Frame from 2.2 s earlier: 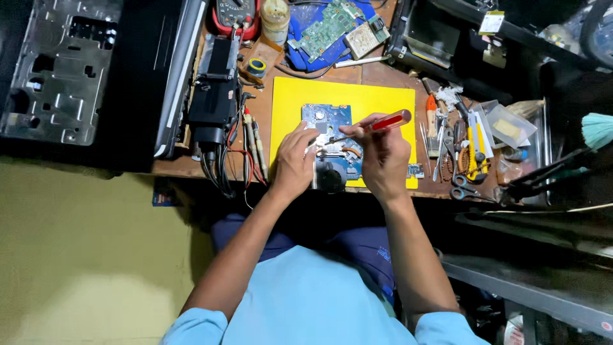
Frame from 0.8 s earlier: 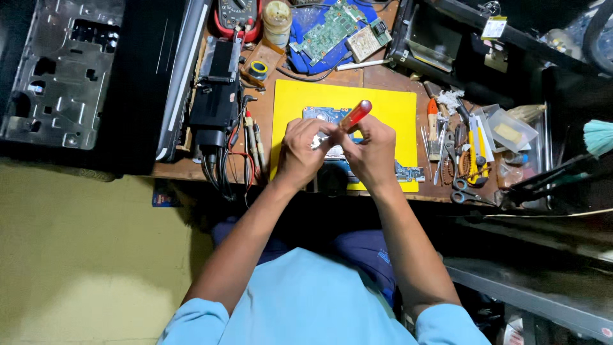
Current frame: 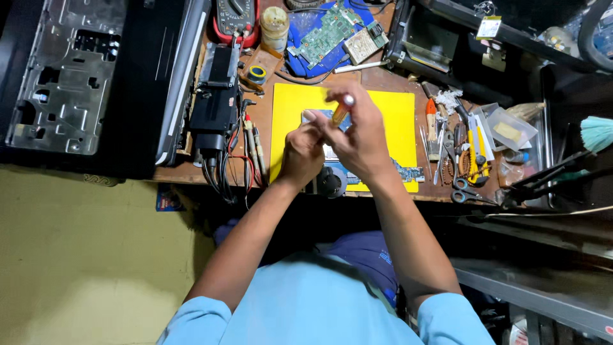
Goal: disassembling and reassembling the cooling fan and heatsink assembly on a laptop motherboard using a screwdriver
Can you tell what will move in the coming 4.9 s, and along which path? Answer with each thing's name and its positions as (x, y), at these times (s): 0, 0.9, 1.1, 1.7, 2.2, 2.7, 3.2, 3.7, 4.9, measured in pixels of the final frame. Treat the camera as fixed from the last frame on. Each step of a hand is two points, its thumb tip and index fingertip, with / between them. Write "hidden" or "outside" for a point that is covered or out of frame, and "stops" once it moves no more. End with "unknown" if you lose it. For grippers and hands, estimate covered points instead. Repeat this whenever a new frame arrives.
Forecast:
red-handled screwdriver: (335, 121) (330, 115) (336, 125) (334, 121) (338, 124) (337, 124) (336, 122) (344, 117) (366, 136)
left hand: (323, 134)/(329, 144) (320, 134)/(329, 140) (329, 134)/(333, 140) (324, 133)/(327, 146) (328, 133)/(329, 145) (328, 135)/(332, 147) (336, 135)/(334, 136) (332, 135)/(344, 142) (320, 145)/(306, 142)
right hand: (313, 115)/(328, 97) (320, 114)/(331, 104) (317, 113)/(343, 111) (319, 121)/(325, 101) (323, 116)/(345, 113) (325, 105)/(339, 118) (326, 106)/(350, 116) (335, 104)/(356, 104) (353, 135)/(354, 134)

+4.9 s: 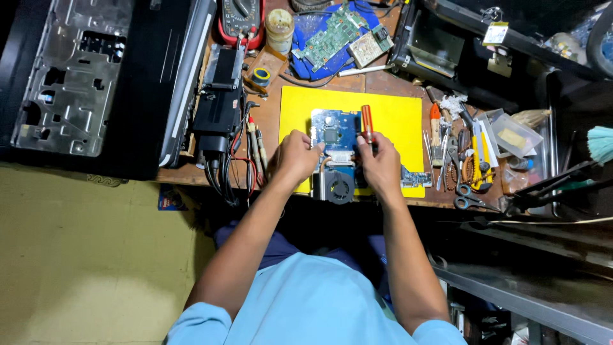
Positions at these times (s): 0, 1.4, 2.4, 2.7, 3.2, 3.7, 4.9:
red-handled screwdriver: (370, 140) (430, 171) (428, 166) (412, 159) (373, 149) (372, 152) (356, 126)
blue laptop motherboard with fan and heatsink: (344, 154) (374, 175) (370, 173) (350, 155) (330, 149) (330, 150) (323, 144)
left hand: (323, 149)/(309, 145) (349, 223)/(366, 216) (347, 217)/(372, 223) (316, 181)/(314, 169) (298, 147)/(311, 155) (320, 143)/(330, 183) (305, 126)/(289, 134)
right hand: (357, 139)/(358, 138) (438, 170)/(403, 159) (428, 174)/(408, 163) (405, 154)/(388, 156) (357, 141)/(349, 133) (344, 154)/(351, 125) (356, 124)/(350, 117)

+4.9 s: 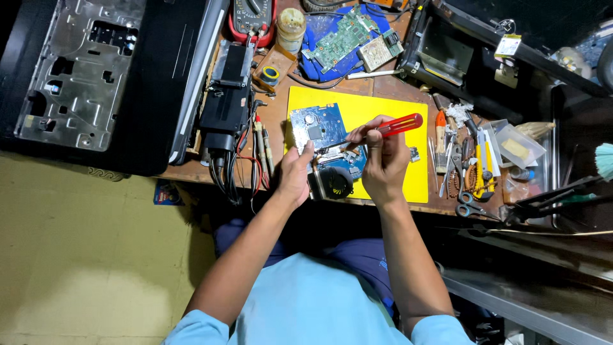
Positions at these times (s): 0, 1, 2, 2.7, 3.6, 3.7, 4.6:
red-handled screwdriver: (372, 133) (356, 131) (357, 130) (369, 140) (355, 140) (354, 139) (350, 138)
left hand: (317, 131)/(298, 137) (309, 141)/(297, 144) (315, 146)/(302, 146) (315, 146)/(290, 128) (315, 153)/(299, 133) stops
right hand: (372, 132)/(366, 125) (369, 115)/(369, 101) (367, 129)/(370, 117) (371, 125)/(377, 125) (351, 127)/(360, 122) (351, 128)/(359, 122) (343, 129)/(353, 123)

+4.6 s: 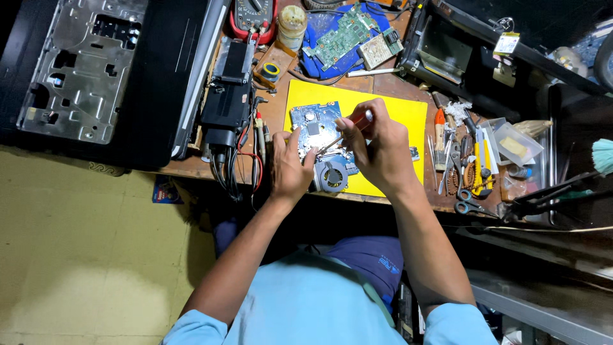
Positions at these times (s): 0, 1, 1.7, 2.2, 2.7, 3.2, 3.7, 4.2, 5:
red-handled screwdriver: (350, 132) (332, 130) (330, 130) (370, 115) (367, 119) (371, 115) (369, 109) (363, 108) (362, 113)
blue laptop motherboard with fan and heatsink: (330, 146) (344, 149) stops
left hand: (314, 148)/(300, 130) (326, 142)/(333, 145) (327, 137)/(333, 142) (342, 142)/(350, 132) (322, 150)/(347, 135) (346, 132)/(354, 123) (357, 128)/(360, 132) (346, 129)/(362, 127) (355, 126)/(353, 137)
right hand: (342, 123)/(353, 117) (318, 123)/(348, 116) (320, 138)/(318, 102) (369, 111)/(377, 105) (363, 115)/(369, 105) (362, 105)/(379, 97) (365, 100)/(372, 88) (369, 107)/(373, 93) (361, 112)/(370, 101)

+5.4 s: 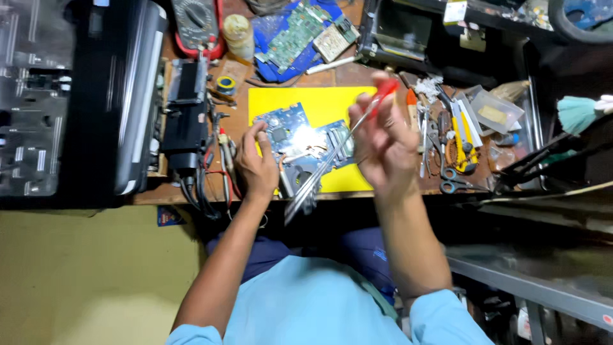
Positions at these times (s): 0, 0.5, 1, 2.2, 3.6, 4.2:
red-handled screwdriver: (350, 132) (366, 175) (378, 162) (384, 173) (346, 109) (338, 105)
left hand: (259, 135)/(262, 123) (263, 127)/(266, 119) (264, 126)/(265, 118) (264, 127)/(267, 120) (272, 135)/(272, 126) (272, 135)/(272, 126)
right hand: (389, 96)/(379, 79) (375, 152)/(343, 142) (361, 131)/(341, 131) (393, 137)/(357, 123) (354, 107)/(363, 92) (332, 105)/(364, 70)

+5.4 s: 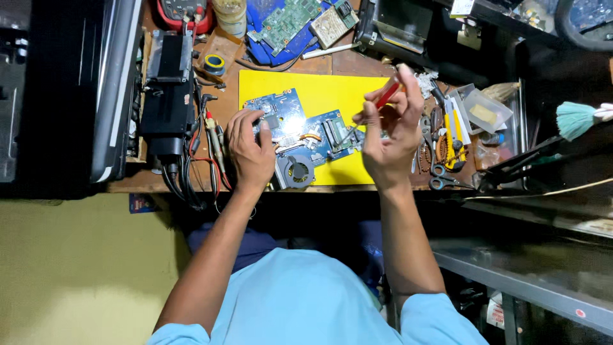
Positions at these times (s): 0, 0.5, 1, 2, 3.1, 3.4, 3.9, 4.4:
red-handled screwdriver: (372, 111) (374, 105) (379, 114) (384, 120) (373, 119) (378, 120) (374, 125) (374, 125)
blue laptop motherboard with fan and heatsink: (301, 135) (298, 135) (298, 135) (309, 127) (277, 123) (290, 124) (290, 134) (287, 131)
left hand: (262, 123)/(262, 113) (256, 127)/(256, 114) (278, 135)/(242, 122) (279, 125)/(268, 106) (246, 135)/(250, 137) (262, 145)/(265, 144) (273, 158)/(267, 144) (269, 156)/(266, 144)
right hand: (375, 100)/(411, 68) (364, 92)/(381, 69) (364, 99)/(380, 76) (292, 161)/(295, 159) (376, 148)/(378, 149) (383, 147)/(389, 143) (292, 168)/(293, 163) (292, 170)/(283, 168)

